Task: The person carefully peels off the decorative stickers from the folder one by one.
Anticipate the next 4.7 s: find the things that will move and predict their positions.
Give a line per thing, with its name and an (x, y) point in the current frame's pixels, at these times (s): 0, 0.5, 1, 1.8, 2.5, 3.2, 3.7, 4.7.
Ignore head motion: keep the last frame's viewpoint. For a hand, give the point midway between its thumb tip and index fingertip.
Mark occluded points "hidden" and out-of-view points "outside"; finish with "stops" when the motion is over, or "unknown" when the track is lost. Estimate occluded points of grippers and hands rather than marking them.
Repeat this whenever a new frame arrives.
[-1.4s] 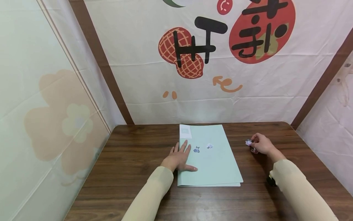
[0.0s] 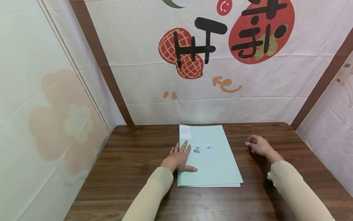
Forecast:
right hand: (240, 143) (239, 143) (240, 143) (243, 145) (240, 142) (240, 141) (231, 137) (205, 145)

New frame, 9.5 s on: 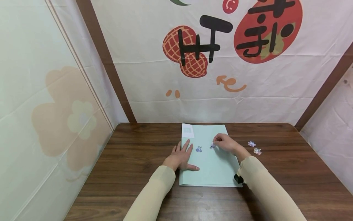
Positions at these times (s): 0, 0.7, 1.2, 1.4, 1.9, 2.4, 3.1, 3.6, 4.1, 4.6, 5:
white cartoon sticker: (212, 145) (213, 147) (224, 144) (230, 142) (242, 142) stops
right hand: (206, 142) (208, 142) (219, 139) (224, 138) (236, 138) (237, 140) (238, 143) stops

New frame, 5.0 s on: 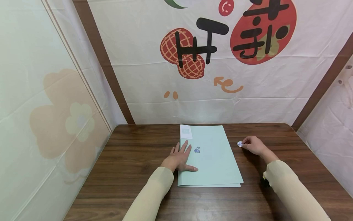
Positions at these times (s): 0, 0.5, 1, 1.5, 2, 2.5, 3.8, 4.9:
right hand: (235, 145) (232, 145) (231, 144) (231, 143) (226, 139) (208, 140) (191, 147) (190, 147)

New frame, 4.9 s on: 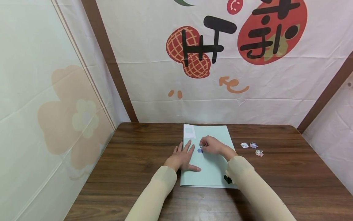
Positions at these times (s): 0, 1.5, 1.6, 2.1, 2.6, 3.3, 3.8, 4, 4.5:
round blue cartoon sticker: (200, 150) (200, 150) (200, 150) (201, 150) (200, 150) (201, 150) (200, 150) (204, 149) (210, 148)
right hand: (194, 147) (194, 147) (194, 147) (194, 146) (194, 146) (194, 145) (195, 145) (196, 145) (203, 145)

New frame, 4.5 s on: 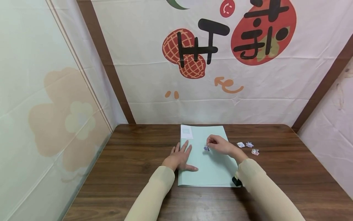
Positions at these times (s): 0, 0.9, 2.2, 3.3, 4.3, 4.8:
round blue cartoon sticker: (207, 148) (231, 148) (245, 151) stops
right hand: (200, 144) (225, 144) (238, 149) (240, 147) (238, 148) (236, 150)

